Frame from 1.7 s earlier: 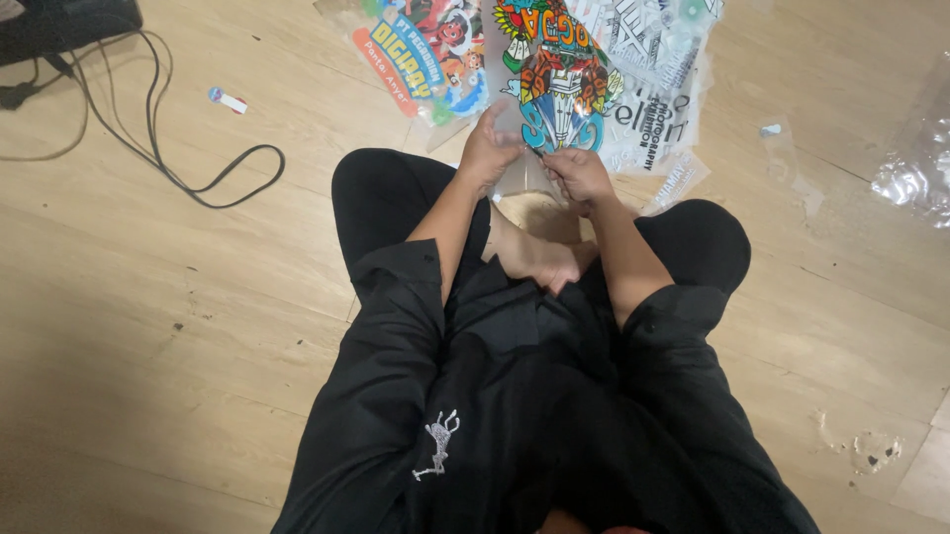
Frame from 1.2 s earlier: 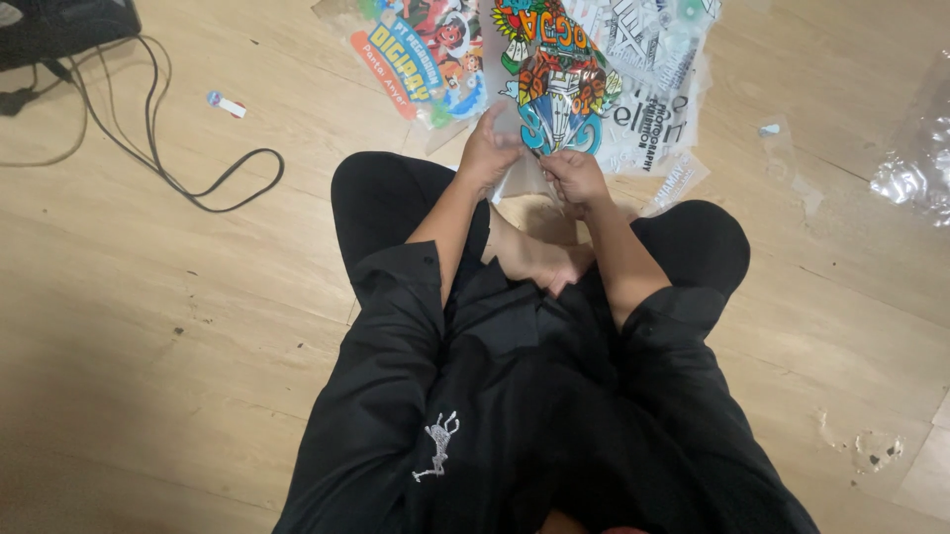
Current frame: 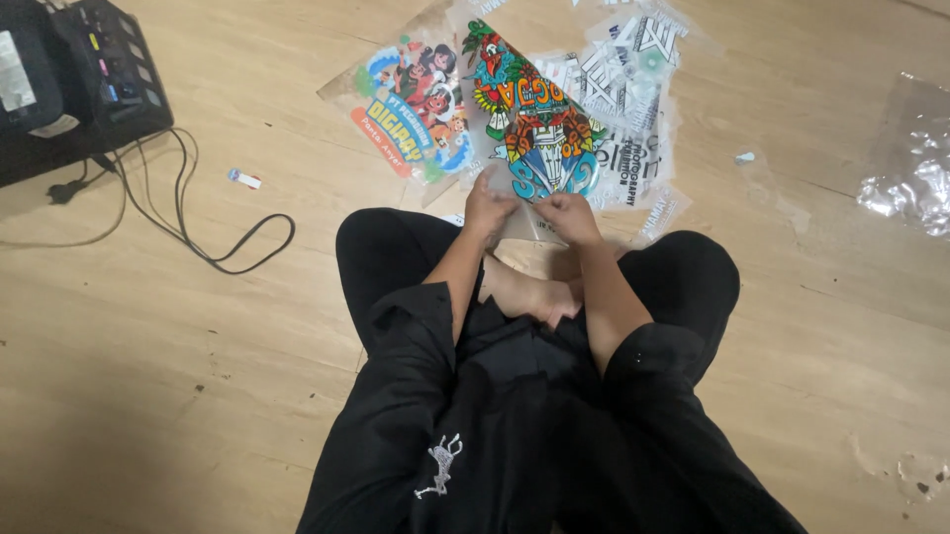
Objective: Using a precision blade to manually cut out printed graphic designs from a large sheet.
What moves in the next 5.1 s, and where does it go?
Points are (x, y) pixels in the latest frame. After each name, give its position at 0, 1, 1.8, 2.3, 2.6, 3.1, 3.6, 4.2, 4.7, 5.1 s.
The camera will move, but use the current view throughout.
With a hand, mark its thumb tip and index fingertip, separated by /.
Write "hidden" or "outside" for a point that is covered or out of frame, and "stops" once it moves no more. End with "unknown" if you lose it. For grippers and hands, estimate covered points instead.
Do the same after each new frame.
left hand: (522, 205)/(498, 167) (520, 199)/(497, 165) (522, 201)/(498, 172) (522, 198)/(499, 170) (512, 182)/(508, 177) (514, 190)/(510, 173) (515, 190)/(506, 168) (516, 193)/(506, 168) stops

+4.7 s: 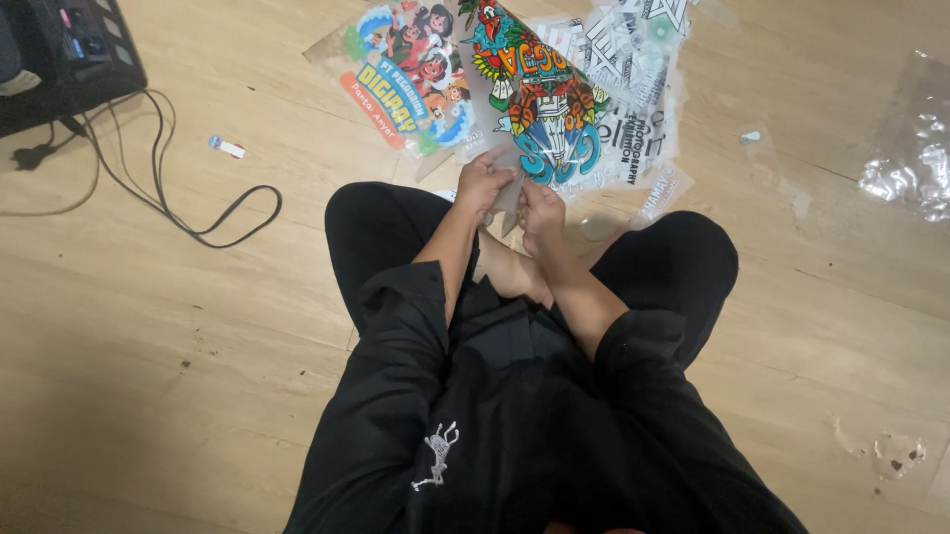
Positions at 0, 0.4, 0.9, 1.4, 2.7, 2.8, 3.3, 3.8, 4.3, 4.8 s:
colorful JOGJA graphic film sheet: (534, 89) (535, 90) (532, 89) (532, 88) (531, 90) (531, 92) (505, 106) (442, 101) (451, 106) (456, 105)
small red-handled snips: (521, 197) (525, 195) (525, 196) (526, 196) (573, 163) (563, 162) (585, 161) (539, 165) (523, 167) (546, 166)
left hand: (517, 174)/(506, 146) (520, 175)/(510, 151) (519, 164)/(510, 147) (518, 162)/(510, 149) (515, 163)/(507, 147) (516, 166)/(509, 152) (494, 152)/(497, 161) (459, 138)/(465, 140) (489, 147)/(482, 146) (488, 150)/(482, 142)
right hand: (528, 174)/(526, 196) (529, 173)/(528, 194) (529, 179)/(525, 187) (530, 179)/(527, 187) (565, 165)/(556, 176) (545, 166)/(550, 176) (570, 161)/(576, 153) (536, 168)/(537, 163) (519, 174)/(519, 166) (529, 168)/(533, 173)

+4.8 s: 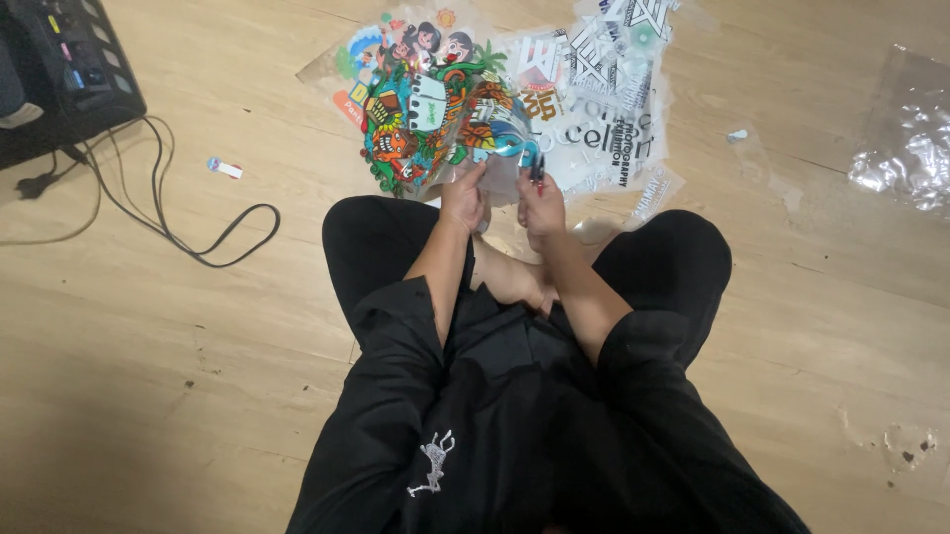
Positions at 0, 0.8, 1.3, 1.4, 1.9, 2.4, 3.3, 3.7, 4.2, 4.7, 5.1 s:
colorful JOGJA graphic film sheet: (445, 119) (449, 120) (451, 113) (450, 113) (454, 114) (458, 127) (468, 132) (462, 127) (480, 132) (485, 131) (488, 134)
small red-handled snips: (537, 174) (558, 170) (525, 190) (523, 189) (525, 185) (535, 180) (562, 164) (562, 169) (559, 164) (557, 163) (560, 172)
left hand: (481, 161)/(474, 152) (510, 168)/(494, 149) (496, 166)/(477, 147) (496, 165)/(477, 145) (511, 171)/(494, 152) (522, 177)/(510, 169) (546, 206)/(541, 214) (538, 141)/(542, 112) (544, 145)/(542, 134) (547, 143)/(542, 130) (542, 152)/(542, 136)
right hand: (520, 176)/(524, 181) (543, 166)/(544, 173) (528, 178)/(515, 181) (524, 179)/(514, 184) (534, 179)/(524, 181) (538, 181)/(536, 182) (557, 167)/(560, 166) (556, 168)/(560, 165) (557, 171)/(559, 166) (557, 172)/(556, 168) (566, 172)/(563, 176)

